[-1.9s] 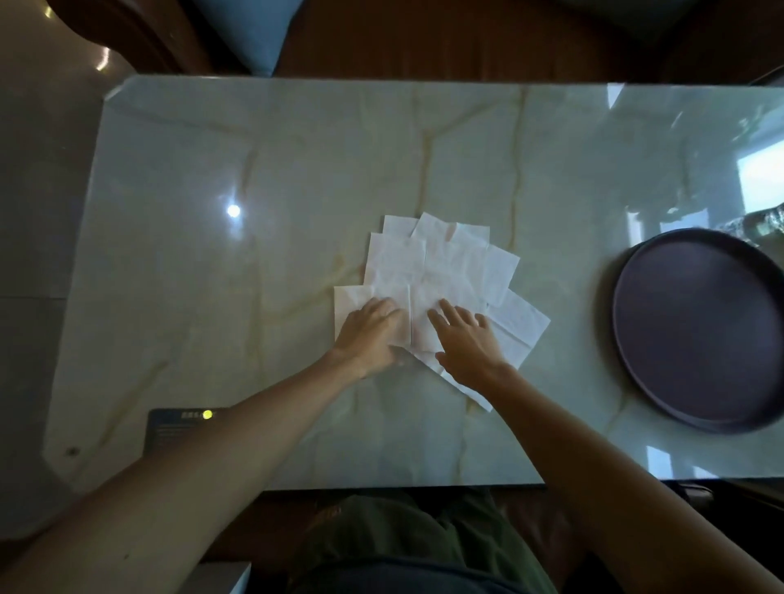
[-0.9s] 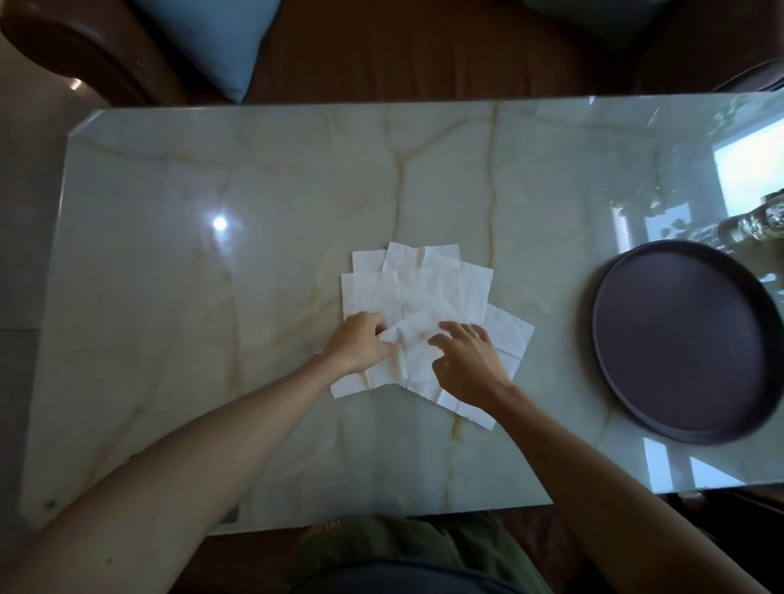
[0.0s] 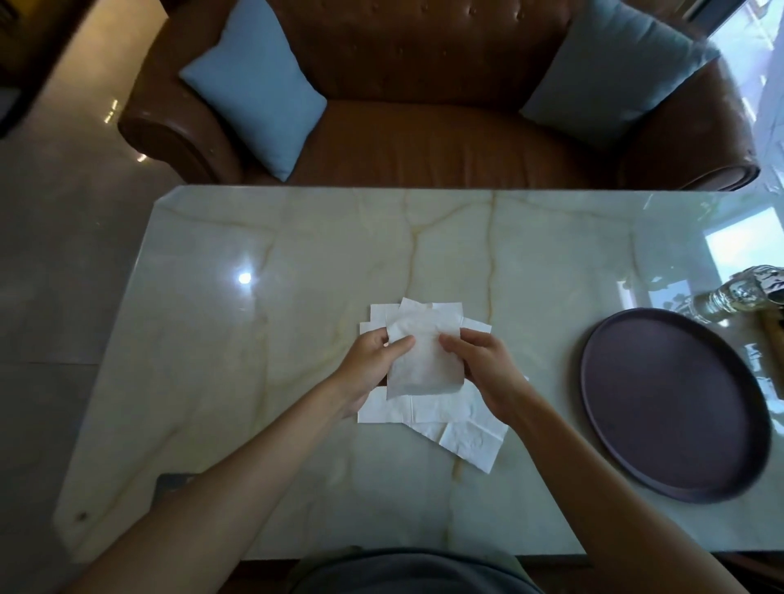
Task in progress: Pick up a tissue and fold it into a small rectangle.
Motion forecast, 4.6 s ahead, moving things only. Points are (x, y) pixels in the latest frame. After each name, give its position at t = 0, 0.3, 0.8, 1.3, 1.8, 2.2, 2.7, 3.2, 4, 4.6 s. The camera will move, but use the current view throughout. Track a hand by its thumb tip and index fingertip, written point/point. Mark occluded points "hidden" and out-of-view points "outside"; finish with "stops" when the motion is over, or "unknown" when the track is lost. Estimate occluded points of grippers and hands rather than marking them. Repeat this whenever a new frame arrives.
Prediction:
white paper tissue: (425, 353) (429, 335) (426, 338) (428, 343) (425, 334) (424, 345) (420, 359) (456, 371) (660, 403) (671, 415)
left hand: (413, 338)/(421, 339) (403, 328)/(418, 320) (409, 315)/(415, 315) (411, 336)/(411, 323) (415, 343)/(416, 318) (406, 342)/(406, 340) (412, 334)/(414, 340) (451, 349)/(452, 356) (637, 381)/(631, 384) (642, 397)/(642, 394)
right hand: (442, 338)/(431, 341) (452, 337)/(439, 327) (463, 331)/(446, 327) (452, 329)/(451, 313) (449, 352)/(445, 324) (447, 340)/(442, 338) (438, 337)/(435, 350) (487, 363)/(470, 365) (679, 420)/(675, 423) (699, 435)/(697, 442)

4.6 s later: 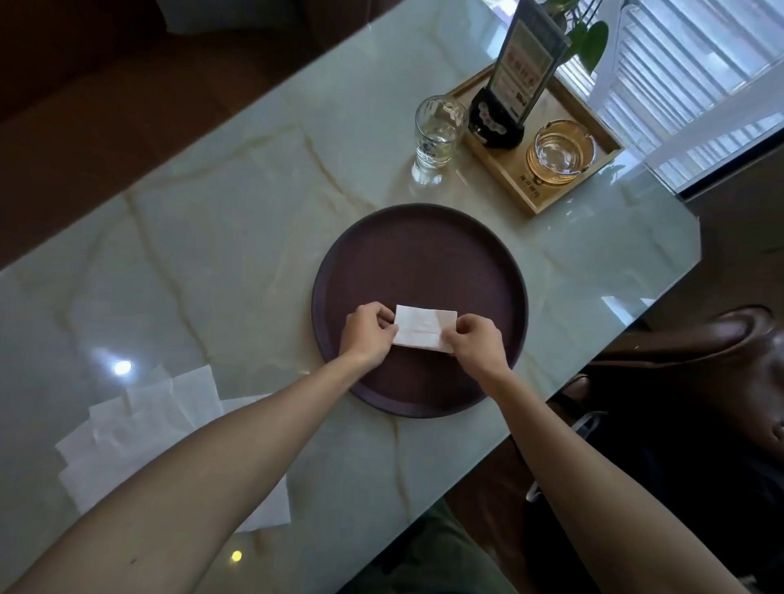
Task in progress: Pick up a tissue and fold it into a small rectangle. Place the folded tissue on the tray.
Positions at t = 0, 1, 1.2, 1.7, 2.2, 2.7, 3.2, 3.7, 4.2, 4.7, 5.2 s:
white paper tissue: (137, 441) (137, 441) (137, 441) (152, 486) (81, 520) (105, 523) (33, 540) (4, 565) outside outside (10, 567)
left hand: (394, 327)/(394, 323) (139, 450)/(127, 441) (110, 486)/(93, 478) (112, 510)/(107, 513) (35, 498)/(100, 483) (75, 522)/(94, 505) outside outside outside outside outside/(2, 551)
right hand: (452, 334)/(452, 344) (204, 427)/(227, 398) (176, 461)/(210, 425) (174, 460)/(193, 443) (69, 558)/(88, 542) (94, 501)/(132, 464) (29, 510)/(13, 490) outside outside outside/(5, 556) outside

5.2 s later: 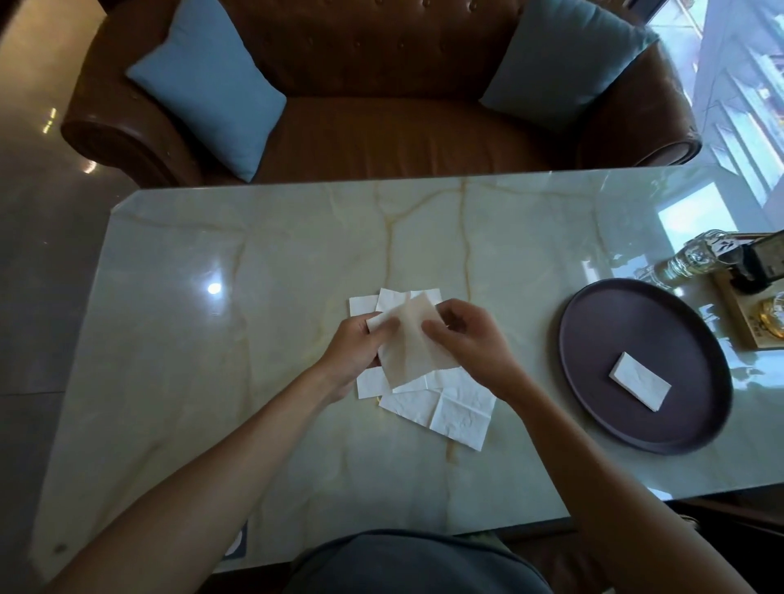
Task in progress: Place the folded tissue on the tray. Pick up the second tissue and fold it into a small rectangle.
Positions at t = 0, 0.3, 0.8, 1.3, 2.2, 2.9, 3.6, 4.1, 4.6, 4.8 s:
white paper tissue: (410, 339) (410, 326) (439, 332) (470, 336) (628, 362) (642, 385) (631, 383) (636, 382) stops
left hand: (395, 320)/(404, 328) (379, 286)/(414, 303) (429, 307)/(428, 305) (469, 311)/(464, 315) (642, 335)/(641, 342) (631, 371)/(630, 372) (622, 371)/(617, 361) (610, 356)/(608, 353) (523, 313)/(508, 306) (464, 312)/(448, 303)
right hand: (426, 321)/(430, 328) (436, 323)/(435, 330) (462, 325)/(459, 327) (488, 321)/(488, 326) (671, 362)/(652, 361) (671, 399)/(664, 401) (669, 397)/(666, 402) (681, 389)/(678, 396) (565, 329)/(572, 326) (506, 327)/(517, 319)

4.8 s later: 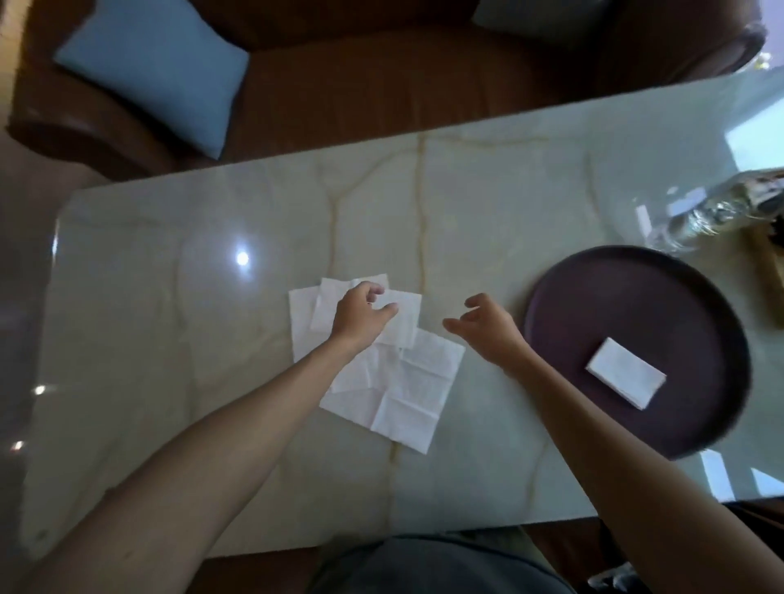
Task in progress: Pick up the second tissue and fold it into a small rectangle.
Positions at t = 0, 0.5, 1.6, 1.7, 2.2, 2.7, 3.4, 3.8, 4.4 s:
white paper tissue: (368, 312) (368, 312) (330, 316) (332, 315) (347, 327) (353, 336) (358, 358) (348, 331) (361, 347)
left hand: (397, 305)/(383, 294) (330, 326)/(304, 310) (300, 294)/(291, 301) (301, 288)/(299, 296) (323, 318)/(326, 294) (330, 342)/(332, 317) (334, 337)/(341, 344) (313, 317)/(323, 326) (335, 336)/(353, 333)
right hand: (444, 322)/(465, 309) (392, 336)/(413, 331) (352, 311)/(349, 299) (356, 309)/(352, 298) (374, 315)/(381, 294) (367, 334)/(367, 323) (364, 334)/(368, 338) (389, 329)/(384, 330) (372, 343)/(363, 336)

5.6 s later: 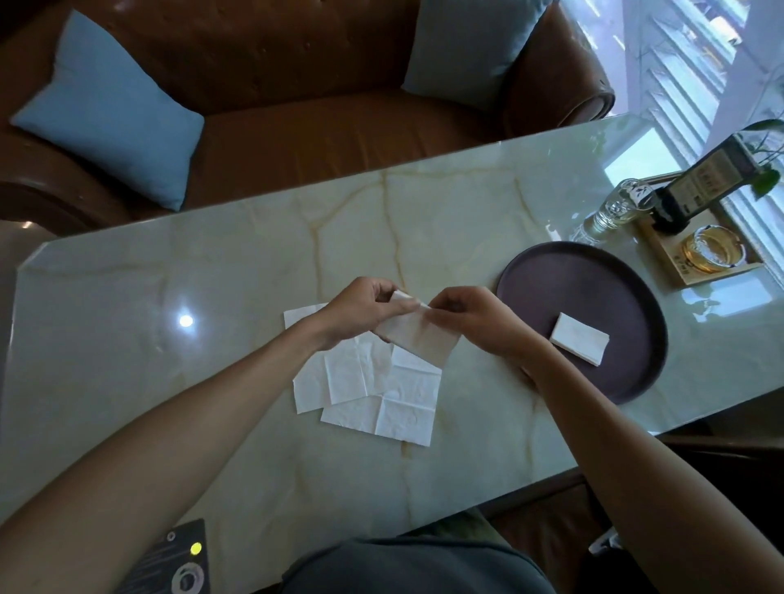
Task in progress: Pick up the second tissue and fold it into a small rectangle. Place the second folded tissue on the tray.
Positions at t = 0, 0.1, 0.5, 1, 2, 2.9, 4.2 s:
white paper tissue: (418, 331) (430, 331) (507, 329) (597, 323) (587, 336) (579, 337) (579, 337)
left hand: (416, 300)/(414, 307) (429, 295)/(428, 303) (501, 295)/(494, 310) (588, 298)/(584, 309) (561, 327)/(554, 324) (529, 322)/(516, 311) (315, 379)/(297, 383)
right hand: (429, 312)/(433, 322) (441, 311)/(444, 320) (519, 312)/(524, 327) (627, 320)/(590, 327) (611, 345)/(610, 352) (571, 306)/(573, 304) (376, 371)/(383, 376)

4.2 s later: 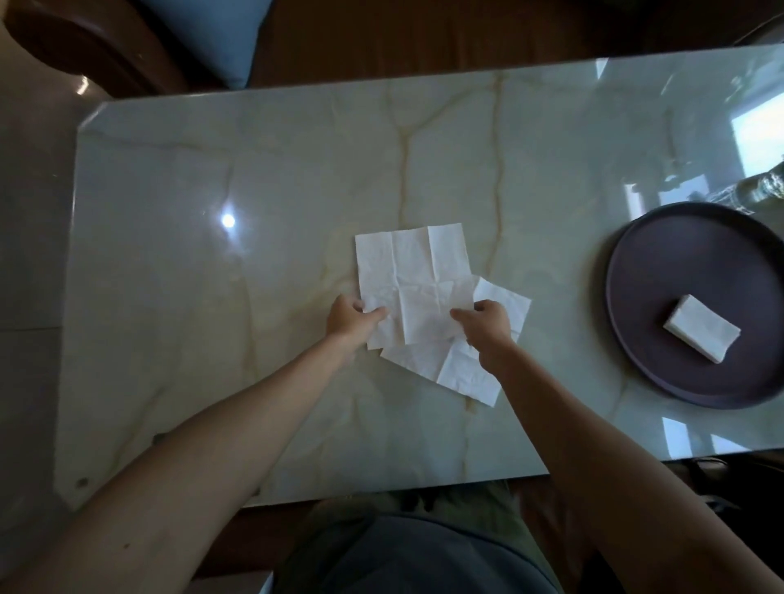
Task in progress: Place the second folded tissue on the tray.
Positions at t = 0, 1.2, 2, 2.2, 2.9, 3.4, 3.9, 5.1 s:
white paper tissue: (414, 288) (455, 295) (457, 296) (458, 279) (507, 258) (478, 253) (480, 239) (480, 270)
left hand: (385, 311)/(365, 311) (407, 303)/(400, 297) (416, 305)/(406, 312) (417, 293)/(398, 301) (502, 258)/(503, 246) (477, 240)/(462, 216) (478, 232)/(477, 223) (467, 248)/(468, 238)
right hand: (456, 316)/(463, 323) (514, 280)/(510, 285) (507, 295)/(515, 293) (515, 273)/(523, 274) (550, 218)/(552, 216) (532, 233)/(537, 210) (509, 234)/(505, 221) (521, 261)/(522, 263)

